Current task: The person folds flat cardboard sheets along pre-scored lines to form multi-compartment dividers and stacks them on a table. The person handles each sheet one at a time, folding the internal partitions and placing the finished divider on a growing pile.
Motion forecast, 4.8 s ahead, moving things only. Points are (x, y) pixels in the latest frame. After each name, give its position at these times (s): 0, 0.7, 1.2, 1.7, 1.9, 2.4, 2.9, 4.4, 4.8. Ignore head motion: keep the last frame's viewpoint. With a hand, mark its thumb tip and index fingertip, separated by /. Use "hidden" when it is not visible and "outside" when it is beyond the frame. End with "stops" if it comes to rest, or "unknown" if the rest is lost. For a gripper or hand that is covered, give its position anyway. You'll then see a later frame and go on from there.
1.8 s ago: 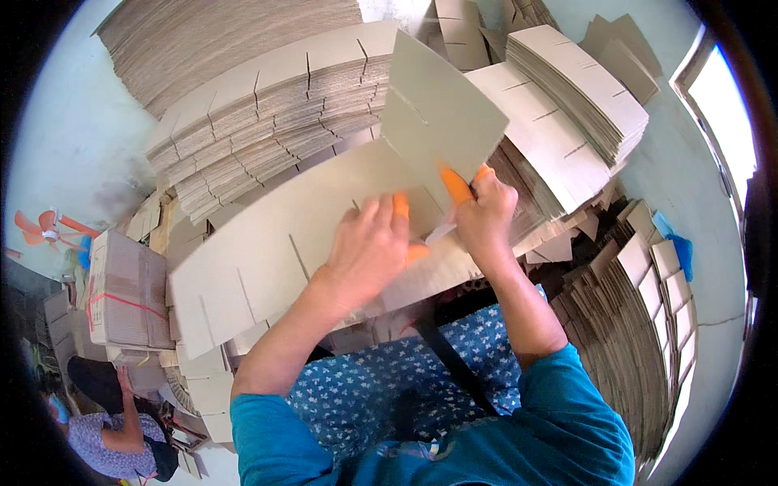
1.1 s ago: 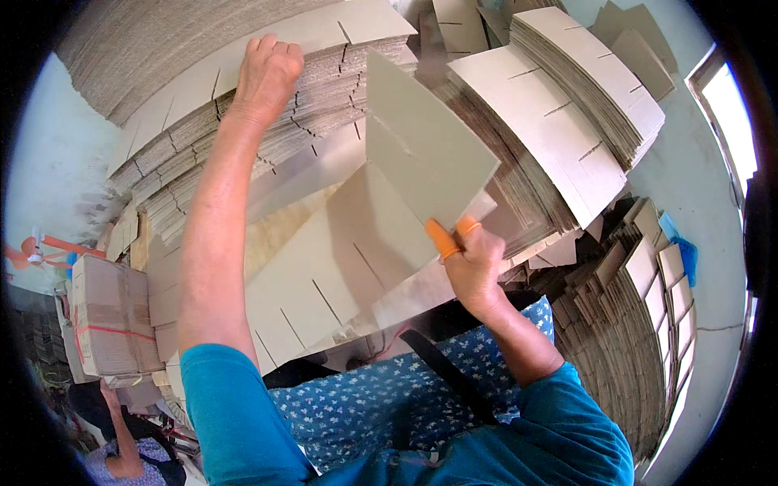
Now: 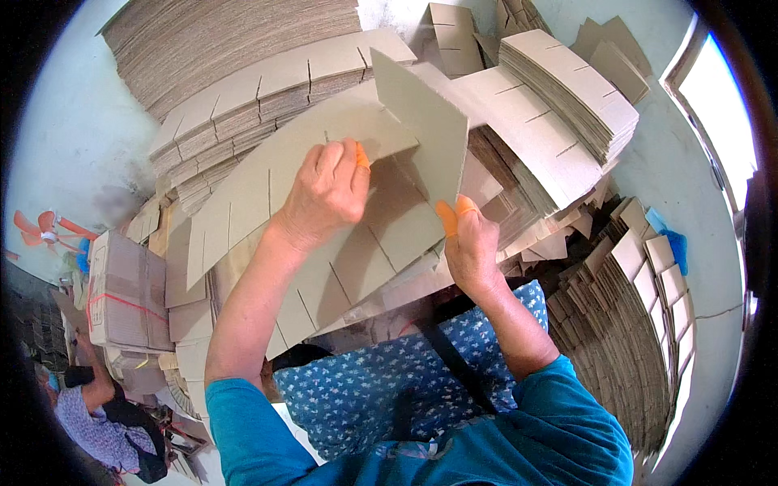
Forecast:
interlocked cardboard divider grid: (377, 219) (355, 251) (346, 255) (346, 255) (363, 252) (353, 253) (317, 263) (323, 279) (318, 266)
long slotted cardboard strip: (286, 168) (305, 218) (305, 218) (305, 218) (305, 218) (305, 218) (305, 218) (266, 245) (256, 251)
short slotted cardboard sheet: hidden hidden hidden hidden (451, 159) (457, 140) (409, 196) (379, 223) (378, 224)
left hand: (350, 170)/(350, 158) (339, 237)/(328, 173) (391, 352)/(375, 255) (349, 287)/(318, 245) (329, 281)/(323, 265) (348, 294)/(345, 280) (346, 287)/(346, 279) (325, 246)/(321, 238) (295, 213)/(293, 208)
right hand: (448, 224)/(447, 204) (382, 187)/(380, 183) (364, 279)/(349, 280) (469, 186)/(475, 170) (478, 184)/(488, 162) (493, 159)/(503, 148) (492, 214)/(494, 159) (447, 250)/(435, 202) (450, 254)/(432, 207)

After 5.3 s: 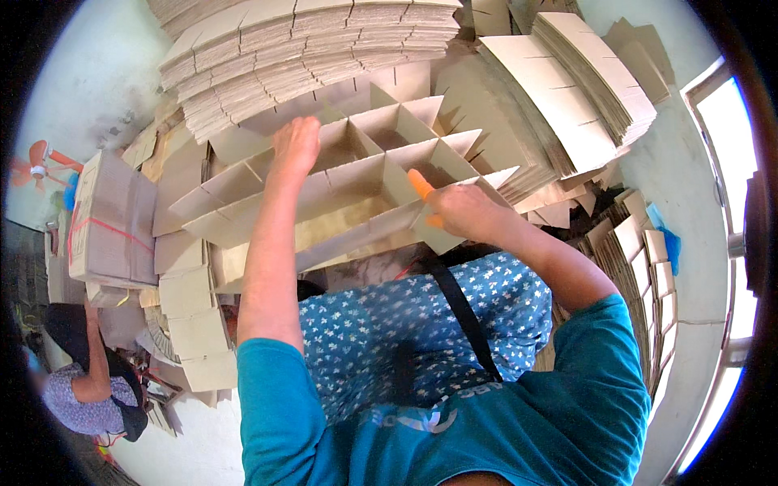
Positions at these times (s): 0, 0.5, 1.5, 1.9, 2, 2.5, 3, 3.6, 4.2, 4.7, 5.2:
interlocked cardboard divider grid: (346, 182) (390, 186) (362, 199) (362, 199) (362, 199) (362, 199) (311, 199) (302, 202) (313, 190) (352, 180) (359, 177)
long slotted cardboard strip: (310, 148) (270, 169) (287, 160) (287, 160) (287, 160) (287, 160) (287, 160) (287, 160) (287, 160) (287, 160) (291, 147)
short slotted cardboard sheet: hidden hidden (479, 105) (479, 101) (474, 99) (526, 65) (371, 129) (355, 157) (335, 171) (333, 167) (324, 167)
left hand: (307, 136)/(311, 128) (365, 103)/(365, 83) (374, 120)/(376, 114) (383, 107)/(389, 106) (388, 85)/(399, 77) (297, 109)/(293, 94) (328, 230)/(328, 219) (330, 229)/(332, 220) (331, 220)/(335, 209) (313, 186)/(308, 179) (268, 150)/(277, 140)
right hand: (434, 217)/(419, 177) (290, 240)/(300, 132) (503, 135)/(508, 118) (504, 126)/(511, 113) (503, 124)/(512, 115) (549, 97)/(552, 86) (467, 147)/(458, 106) (426, 161)/(411, 128) (381, 197)/(364, 161) (396, 220)/(379, 187) (394, 237)/(375, 202)

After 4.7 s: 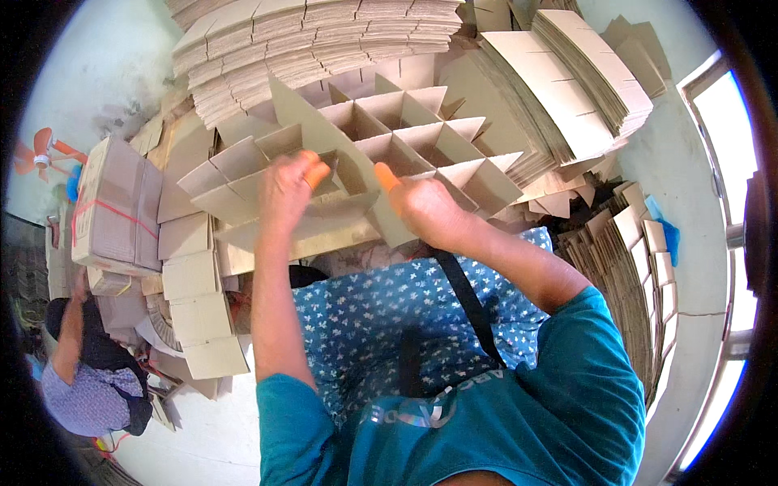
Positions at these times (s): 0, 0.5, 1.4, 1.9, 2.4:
interlocked cardboard divider grid: (359, 164) (366, 162) (374, 166) (354, 168) (287, 187)
long slotted cardboard strip: (286, 142) (297, 134) (319, 128) (306, 132) (306, 132)
short slotted cardboard sheet: (340, 152) (331, 151) (349, 170) (349, 170) hidden
short slotted cardboard sheet: (547, 91) (547, 91) (549, 82) (557, 67) (307, 145)
left hand: (320, 170)/(316, 163) (275, 137)/(285, 128) (281, 146)/(292, 115) (261, 192)/(248, 166) (298, 226)/(297, 217)
right hand: (401, 203)/(385, 171) (399, 220)/(381, 185) (535, 110)/(553, 97) (573, 79)/(580, 74) (374, 125)/(360, 88)

